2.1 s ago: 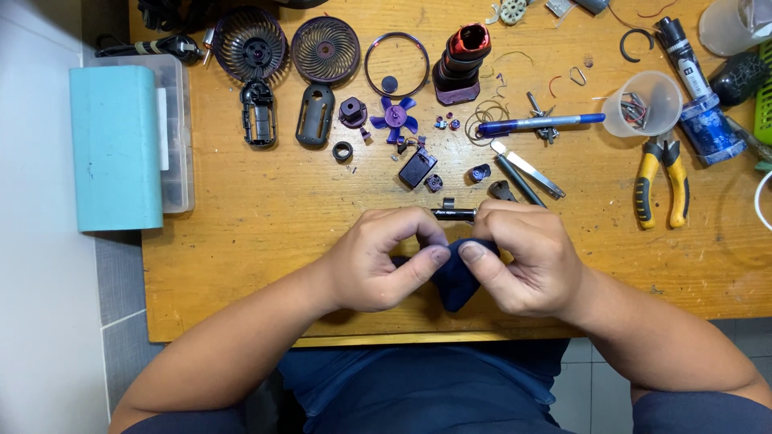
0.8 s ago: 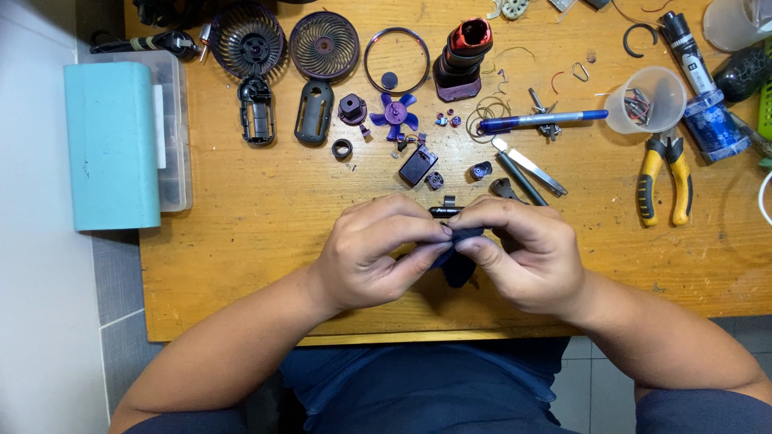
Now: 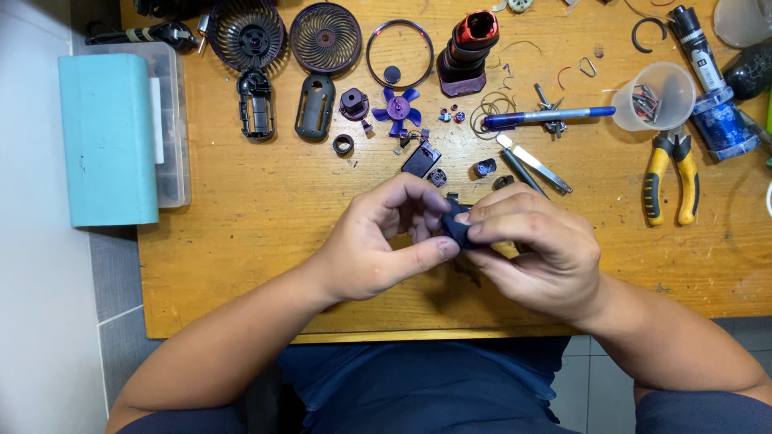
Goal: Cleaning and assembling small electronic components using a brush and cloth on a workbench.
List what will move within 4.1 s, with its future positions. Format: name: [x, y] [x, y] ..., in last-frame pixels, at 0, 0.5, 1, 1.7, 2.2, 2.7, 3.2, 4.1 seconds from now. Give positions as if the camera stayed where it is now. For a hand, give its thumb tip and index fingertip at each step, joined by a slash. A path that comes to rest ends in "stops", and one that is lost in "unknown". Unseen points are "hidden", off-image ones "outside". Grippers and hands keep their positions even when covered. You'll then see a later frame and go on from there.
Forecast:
dark blue cloth: [456, 231] [458, 252] [465, 256] [462, 268] [475, 267] [486, 272] [574, 223] [652, 242]
black brush with pink-purple bristles: [465, 209] [465, 209] [465, 209] [465, 209] [465, 209] [465, 209] [465, 209] [480, 205]
left hand: [452, 246]/[446, 209] [454, 252]/[444, 243] [437, 228]/[438, 229] [449, 259]/[454, 250] [454, 253]/[460, 243] [453, 251]/[458, 237] [421, 214]/[414, 187] [424, 200]/[439, 177]
right hand: [461, 243]/[466, 238] [458, 255]/[467, 248] [462, 253]/[471, 241] [468, 244]/[458, 231] [464, 241]/[460, 228] [463, 244]/[464, 231] [547, 219]/[544, 219] [486, 225]/[491, 204]

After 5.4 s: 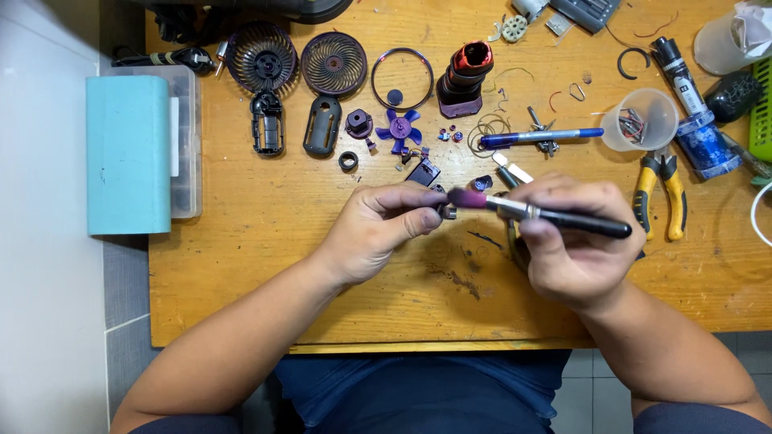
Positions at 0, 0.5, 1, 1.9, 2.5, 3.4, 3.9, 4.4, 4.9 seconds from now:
black brush with pink-purple bristles: [537, 213] [519, 203] [507, 206] [511, 215] [532, 193] [509, 212] [504, 233] [518, 222] [498, 246]
left hand: [435, 220]/[444, 200] [424, 206]/[434, 189] [425, 205]/[437, 189] [430, 217]/[427, 205] [431, 216]/[435, 208] [427, 217]/[431, 169] stops
right hand: [524, 224]/[542, 205] [506, 206]/[520, 194] [489, 207]/[503, 196] [501, 222]/[509, 206] [518, 200]/[529, 186] [499, 221]/[506, 204] [490, 245]/[491, 222] [511, 230]/[512, 203] [484, 261]/[482, 237]

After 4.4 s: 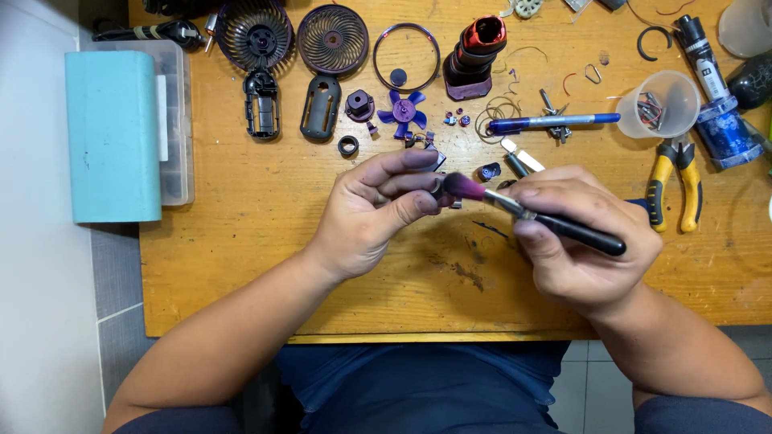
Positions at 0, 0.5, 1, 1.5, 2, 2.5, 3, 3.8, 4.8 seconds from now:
black brush with pink-purple bristles: [534, 217] [511, 243] [501, 239] [513, 221] [525, 222] [546, 224] [543, 198] [494, 244] [503, 242]
small curved grey magnet: [439, 188] [439, 190] [440, 192] [442, 200] [445, 209] [446, 210] [450, 218] [437, 196] [447, 212]
shiny blue motor housing: [489, 172] [489, 172] [489, 172] [489, 172] [489, 172] [489, 172] [489, 172] [489, 172] [468, 191]
left hand: [429, 203]/[431, 156] [428, 204]/[434, 153] [430, 199]/[433, 154] [447, 225]/[434, 170] [447, 224]/[424, 166] [448, 228]/[404, 118] [448, 228]/[443, 186] [438, 210]/[434, 187] [442, 223]/[450, 205]
right hand: [523, 223]/[525, 194] [493, 256]/[491, 231] [484, 253]/[481, 226] [494, 221]/[496, 210] [508, 221]/[509, 211] [529, 231]/[528, 205] [526, 194]/[522, 186] [487, 263]/[480, 207] [472, 204]/[468, 179]

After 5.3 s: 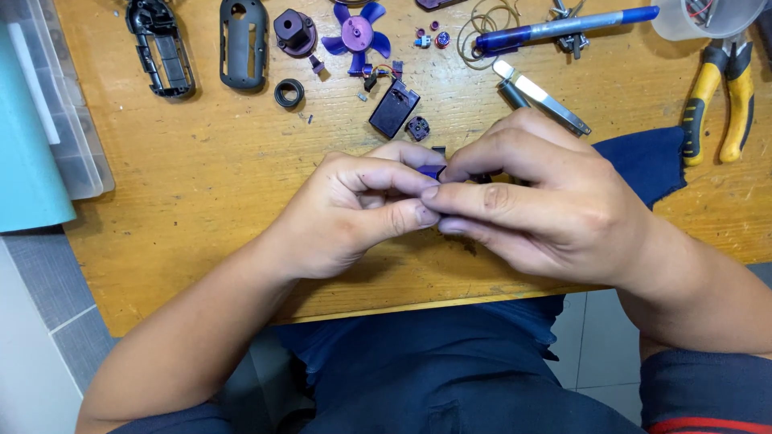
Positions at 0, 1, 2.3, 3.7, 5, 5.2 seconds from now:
small curved grey magnet: [440, 177] [482, 171] [451, 195] hidden hidden hidden
shiny blue motor housing: [431, 174] [418, 176] [427, 192] stops
left hand: [428, 215]/[440, 197] [421, 197]/[416, 162] [426, 205]/[424, 173] stops
right hand: [443, 226]/[423, 198] [478, 190]/[495, 152] [448, 210]/[456, 181] [452, 215]/[451, 188] [435, 222]/[440, 193] [433, 217]/[438, 193]

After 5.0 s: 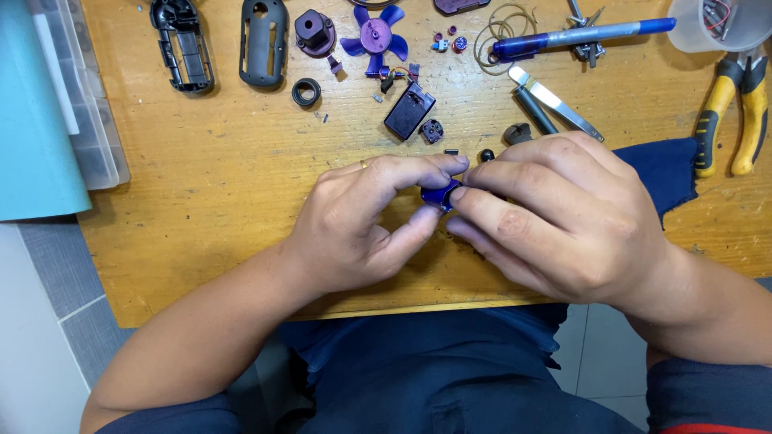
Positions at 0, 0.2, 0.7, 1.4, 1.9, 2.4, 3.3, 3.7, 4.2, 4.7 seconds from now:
black brush with pink-purple bristles: [486, 157] [486, 157] [486, 157] [486, 157] [486, 157] [486, 157] [486, 157] [486, 157] [486, 157] [517, 155]
small curved grey magnet: [451, 152] [451, 152] hidden hidden [490, 120] [480, 131] [477, 137] [445, 191] [438, 153] [407, 125]
shiny blue motor housing: [440, 195] [440, 194] [439, 199] [433, 180] [442, 217] [429, 196] [433, 187] stops
left hand: [439, 208]/[440, 178] [439, 204]/[443, 177] [435, 209]/[436, 182] [433, 196]/[437, 151] [446, 236]/[440, 205] [435, 218]/[423, 181] [446, 217]/[441, 159] [438, 180]/[458, 163] [433, 162]/[443, 139] [415, 140]/[411, 99]
right hand: [448, 222]/[455, 193] [446, 217]/[452, 194] [453, 223]/[460, 201] [459, 171]/[460, 141] [487, 116]/[488, 106] [480, 133]/[479, 123] [478, 138]/[479, 128] [455, 196]/[448, 177] [461, 176]/[482, 103] [509, 133]/[511, 78]

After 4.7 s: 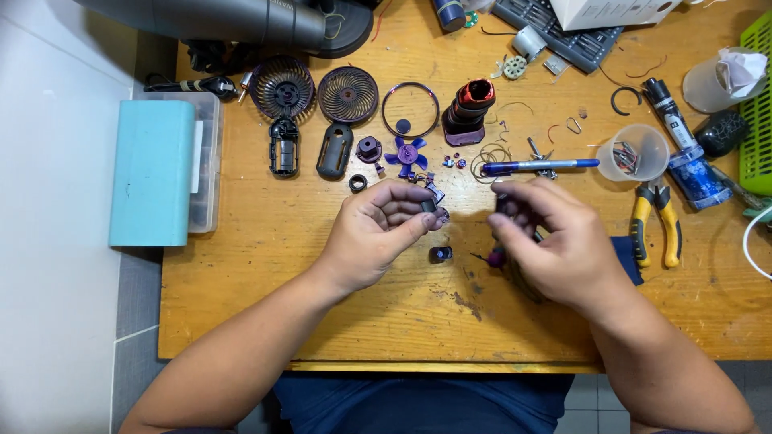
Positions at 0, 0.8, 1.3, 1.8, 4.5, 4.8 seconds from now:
black brush with pink-purple bristles: [498, 229] [517, 212] [504, 214] [494, 239] [501, 247] [502, 248]
small curved grey magnet: [428, 207] [441, 218] [441, 214] [432, 209] hidden hidden
left hand: [432, 219]/[430, 194] [437, 231]/[439, 212] [431, 226]/[439, 206] [428, 220]/[429, 201] unknown
right hand: [494, 219]/[494, 186] [532, 216]/[560, 207] [520, 225]/[544, 212] [515, 258]/[530, 237] [506, 254]/[520, 237] [506, 255]/[521, 238]

